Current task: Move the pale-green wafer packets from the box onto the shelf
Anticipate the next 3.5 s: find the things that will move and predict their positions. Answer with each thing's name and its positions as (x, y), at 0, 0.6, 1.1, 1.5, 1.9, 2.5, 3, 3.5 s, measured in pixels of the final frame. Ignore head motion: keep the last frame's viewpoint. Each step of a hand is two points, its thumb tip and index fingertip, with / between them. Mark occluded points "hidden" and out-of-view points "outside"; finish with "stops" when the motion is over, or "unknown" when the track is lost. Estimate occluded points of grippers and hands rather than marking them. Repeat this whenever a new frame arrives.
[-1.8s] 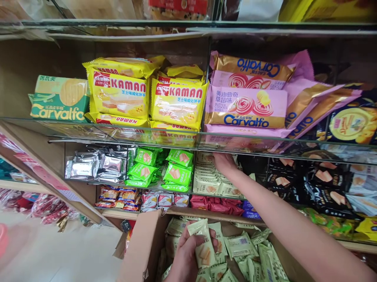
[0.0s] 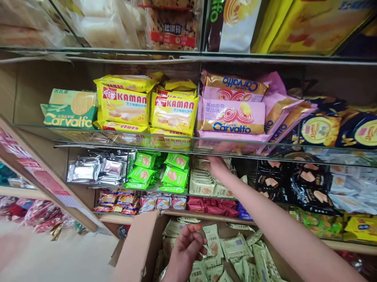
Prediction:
pale-green wafer packet: hidden hidden hidden hidden (227, 251) (229, 261) (222, 239) (221, 246)
left hand: (205, 235)/(202, 231) (217, 256)/(218, 257) outside unknown
right hand: (206, 161)/(202, 160) (210, 165)/(205, 162) (220, 185)/(217, 187) outside/(216, 272) (237, 242)/(234, 250) (235, 237)/(231, 241) (225, 252)/(223, 249) (228, 252)/(224, 241)

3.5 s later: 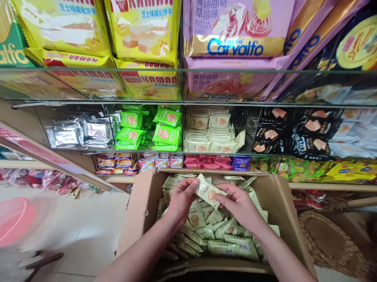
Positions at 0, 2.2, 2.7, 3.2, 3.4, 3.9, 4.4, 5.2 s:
pale-green wafer packet: hidden hidden (214, 213) (215, 203) (215, 198) (216, 194) (212, 199) (196, 125)
left hand: (197, 180)/(198, 183) (214, 222)/(217, 205) (212, 206)/(209, 215) unknown
right hand: (216, 195)/(214, 188) (222, 218)/(215, 216) unknown

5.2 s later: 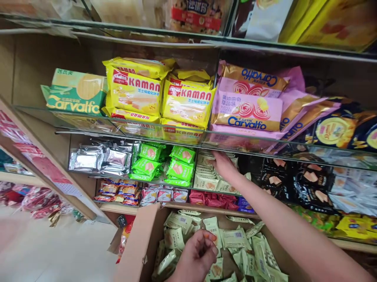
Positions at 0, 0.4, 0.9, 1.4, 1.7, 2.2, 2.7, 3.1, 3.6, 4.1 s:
pale-green wafer packet: hidden hidden hidden hidden (232, 224) (230, 237) (219, 245) (228, 163) (224, 164) (224, 165)
left hand: (220, 246)/(216, 242) (225, 257)/(220, 256) (213, 280)/outside (213, 264)/(220, 262) (230, 236)/(222, 211) (232, 243)/(230, 234) (215, 227)/(214, 234) (218, 228)/(217, 232) (223, 234)/(222, 239) (224, 238)/(222, 244)
right hand: (213, 159)/(208, 154) (214, 159)/(211, 152) outside outside (247, 222)/(243, 228) (231, 232)/(231, 237) (225, 256)/(218, 243) (235, 162)/(230, 157) (231, 162)/(228, 155) (228, 167)/(227, 161)

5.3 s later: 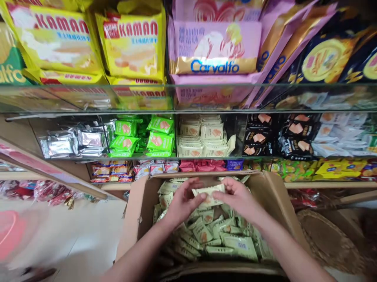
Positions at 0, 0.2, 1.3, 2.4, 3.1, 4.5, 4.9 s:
pale-green wafer packet: (209, 195) (208, 200) (224, 145) hidden hidden hidden hidden
pale-green wafer packet: hidden hidden hidden hidden hidden (219, 206) (209, 205)
left hand: (205, 199)/(202, 184) (204, 196)/(207, 195) (208, 202)/(206, 201) (214, 230)/(220, 230) (216, 231)/(215, 230) (221, 211)/(224, 209) (204, 193)/(207, 183)
right hand: (213, 195)/(219, 195) (217, 193)/(220, 195) (228, 156)/(232, 150) unknown

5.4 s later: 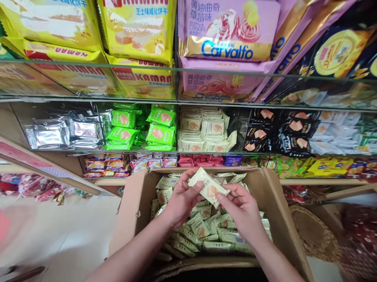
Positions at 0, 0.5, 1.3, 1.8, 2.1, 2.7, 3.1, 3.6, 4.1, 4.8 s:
left hand: (203, 185)/(199, 172) (197, 182)/(193, 165) (203, 196)/(204, 191) (203, 198)/(206, 198) (204, 199)/(205, 199) (207, 202)/(207, 202) (210, 205)/(209, 204) (215, 213)/(212, 210) stops
right hand: (218, 196)/(220, 190) (216, 188)/(218, 187) (228, 120)/(227, 120) unknown

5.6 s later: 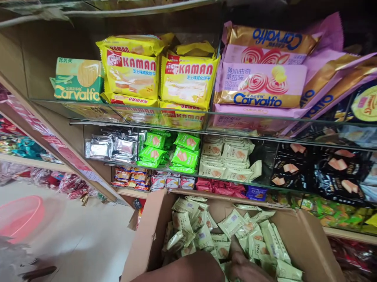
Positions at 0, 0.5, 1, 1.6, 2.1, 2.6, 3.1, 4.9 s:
pale-green wafer packet: hidden (234, 239) (236, 225) (228, 217) (236, 218) (217, 153) (214, 152) (213, 152)
left hand: outside (246, 251)/(240, 220) (240, 240)/(235, 213) (228, 221)/(219, 198) (222, 215)/(218, 200) (227, 222)/(222, 217) (235, 232)/(229, 228) (223, 252)/(226, 248)

